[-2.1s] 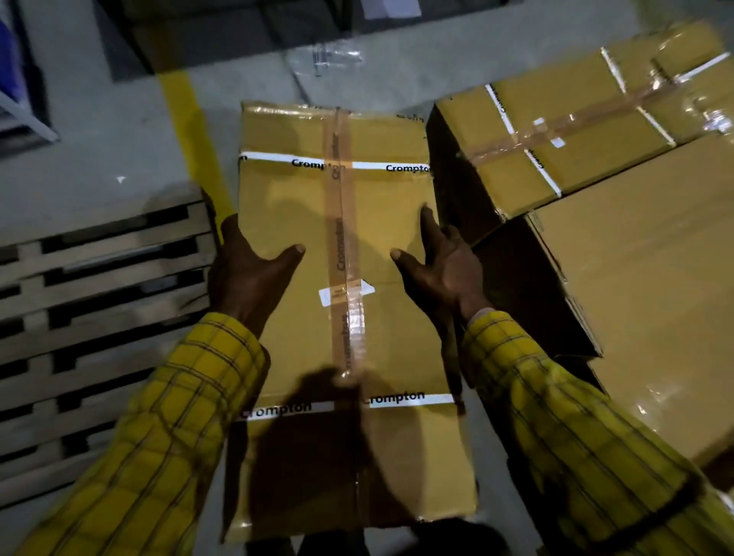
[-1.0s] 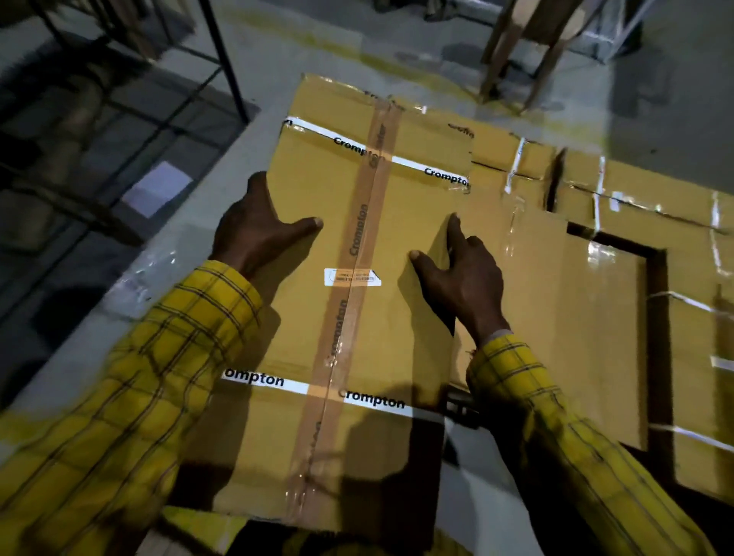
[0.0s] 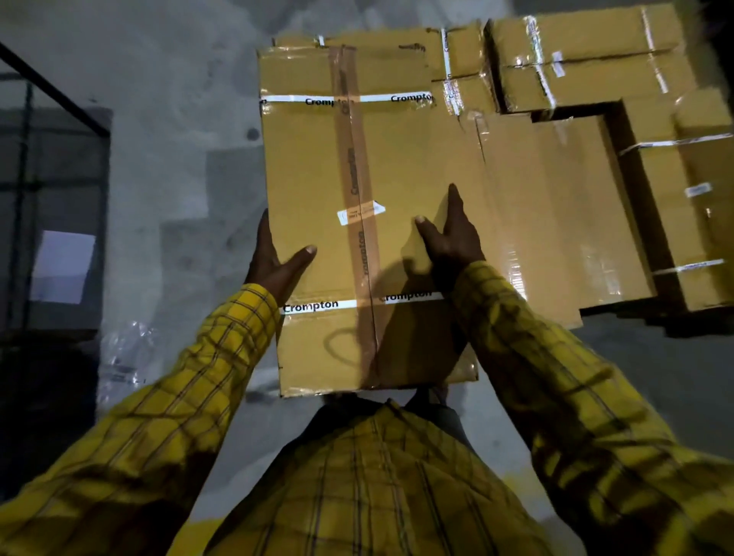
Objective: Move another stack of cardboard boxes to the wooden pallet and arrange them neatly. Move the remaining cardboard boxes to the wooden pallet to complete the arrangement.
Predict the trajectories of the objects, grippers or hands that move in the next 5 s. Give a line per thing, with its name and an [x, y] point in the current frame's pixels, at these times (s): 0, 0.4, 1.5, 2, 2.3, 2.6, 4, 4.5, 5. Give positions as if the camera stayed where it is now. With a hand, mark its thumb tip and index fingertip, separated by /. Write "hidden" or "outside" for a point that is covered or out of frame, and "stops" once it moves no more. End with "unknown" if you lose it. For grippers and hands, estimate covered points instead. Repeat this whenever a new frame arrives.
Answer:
left hand: [313, 249]/[274, 210] [318, 252]/[271, 216] [337, 292]/[329, 252] [367, 308]/[364, 267] [459, 352]/[470, 306] [582, 381]/[585, 324] outside outside outside
right hand: [419, 217]/[456, 186] [420, 219]/[460, 184] [411, 306]/[438, 265] [426, 319]/[455, 278] [491, 342]/[528, 311] [643, 396]/[676, 378] outside outside outside

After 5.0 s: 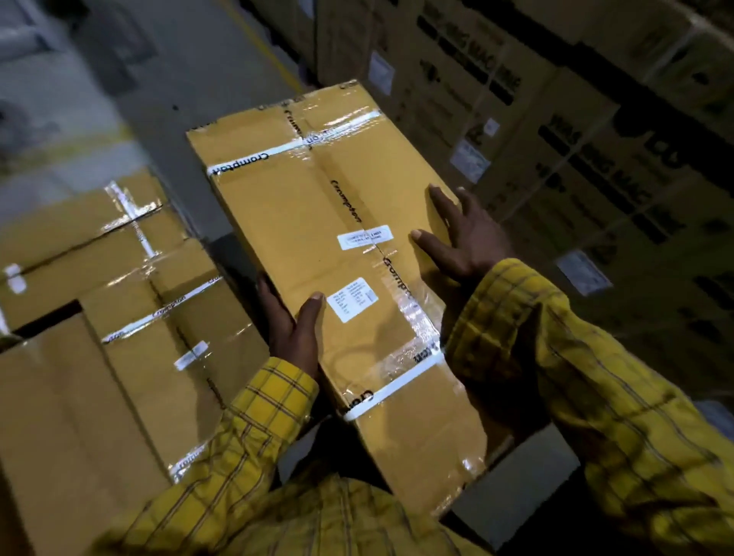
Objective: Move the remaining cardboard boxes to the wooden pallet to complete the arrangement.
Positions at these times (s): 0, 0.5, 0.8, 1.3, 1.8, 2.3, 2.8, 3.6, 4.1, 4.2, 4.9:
strapped Crompton box with two white labels: [365, 250] [343, 246] [234, 248] outside outside outside outside outside stops
left hand: [320, 293]/[267, 272] [303, 308]/[232, 275] [119, 357]/[46, 307] outside outside outside outside outside outside outside outside
right hand: [417, 231]/[436, 188] [391, 210]/[412, 158] [233, 214]/[275, 132] outside outside outside outside outside outside outside outside

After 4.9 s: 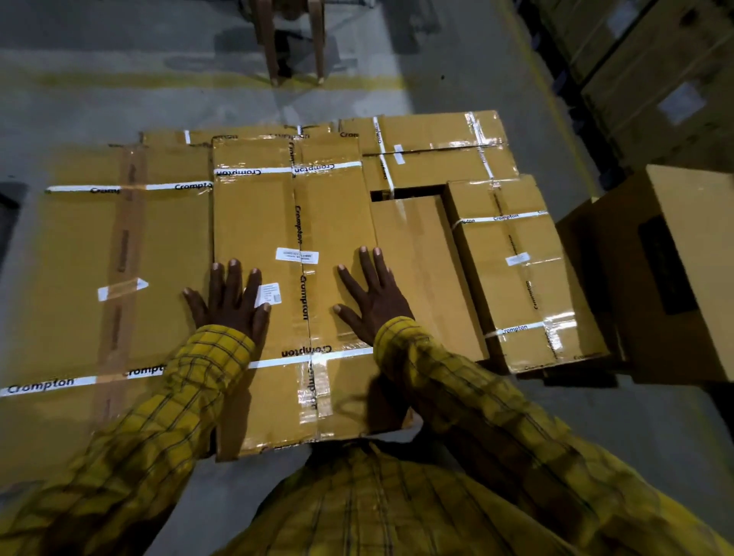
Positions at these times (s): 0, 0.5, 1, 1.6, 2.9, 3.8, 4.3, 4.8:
plain-topped cardboard box: [667, 273] [667, 273] [667, 273] [690, 269] [627, 240] [429, 243] [413, 265] [409, 262]
left hand: [265, 308]/[253, 276] [482, 342]/[474, 298] [720, 378]/[684, 328] [720, 298]/[685, 268] [695, 257]/[641, 233] [453, 272]/[398, 252] [425, 287]/[378, 269] [419, 288]/[374, 270]
right hand: [338, 305]/[345, 266] [519, 349]/[530, 310] outside outside outside [500, 281]/[505, 227] [484, 299]/[483, 247] [475, 298]/[483, 246]

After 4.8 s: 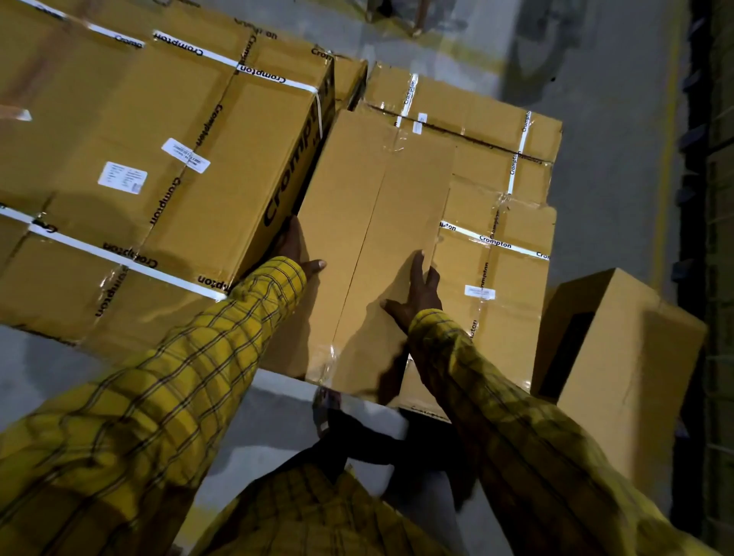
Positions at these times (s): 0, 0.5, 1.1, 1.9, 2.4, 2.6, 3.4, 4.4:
plain-topped cardboard box: [365, 241] [363, 244] [341, 242] stops
plain-topped cardboard box: [622, 373] [622, 373] [622, 373] [622, 373] [622, 373] [621, 392] outside [506, 315]
left hand: [325, 262]/[289, 220] [317, 260]/[286, 217] [334, 282]/[332, 245] [479, 327]/[469, 284] [624, 395]/[605, 356] [605, 382]/[578, 347] [721, 409]/[671, 347] [475, 342]/[439, 288]
right hand: [379, 304]/[421, 252] [376, 310]/[419, 255] [362, 298]/[401, 257] [533, 335]/[569, 317] [673, 425]/[705, 417] [649, 426]/[682, 411] outside [529, 353]/[576, 312]

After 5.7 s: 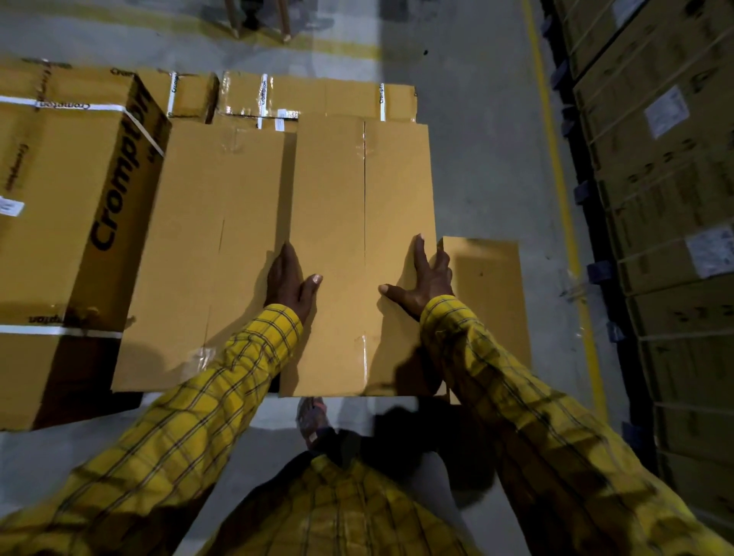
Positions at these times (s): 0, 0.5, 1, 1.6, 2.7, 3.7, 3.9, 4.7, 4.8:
plain-topped cardboard box: [487, 298] [487, 298] [487, 298] [487, 298] [494, 322] [672, 243] [705, 208] [589, 54] [579, 37]
left hand: [316, 274]/[285, 245] [310, 276]/[292, 244] [328, 291]/[322, 258] [506, 332]/[498, 289] [475, 323]/[449, 305] [649, 248]/[595, 228] [693, 213]/[623, 202] [566, 71]/[518, 72] [558, 58]/[512, 61]
right hand: [382, 289]/[422, 236] [376, 296]/[414, 253] [379, 298]/[415, 257] [503, 332]/[526, 301] [505, 332]/[526, 304] [679, 244]/[693, 198] [705, 206]/[714, 158] [598, 45]/outside [589, 29]/outside

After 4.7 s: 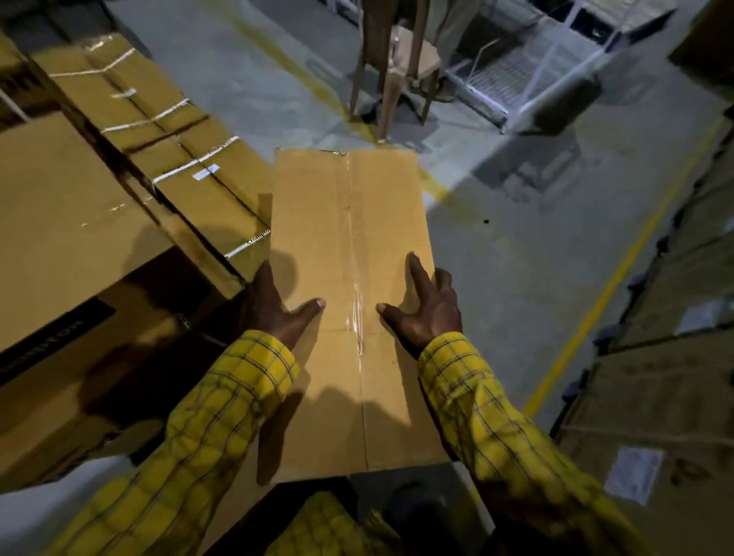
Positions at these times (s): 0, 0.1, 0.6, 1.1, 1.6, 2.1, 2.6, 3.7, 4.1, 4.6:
plain-topped cardboard box: [353, 304] [359, 279] [348, 177] [265, 146] [213, 147] [207, 144] [206, 144] [199, 128] stops
left hand: [321, 301]/[264, 262] [325, 282]/[272, 247] [320, 181]/[251, 184] [243, 166]/[178, 166] [199, 176]/[148, 174] [194, 175]/[145, 174] [190, 176]/[144, 176] [216, 192]/[189, 176] [222, 192]/[195, 185] [249, 218]/[214, 204]
right hand: [379, 304]/[416, 252] [383, 279]/[416, 227] [368, 173]/[372, 120] [286, 144]/[282, 93] [244, 154]/[234, 112] [238, 154]/[227, 111] [242, 157]/[230, 115] [243, 173]/[236, 142] [245, 175]/[239, 148] [257, 186]/[245, 162]

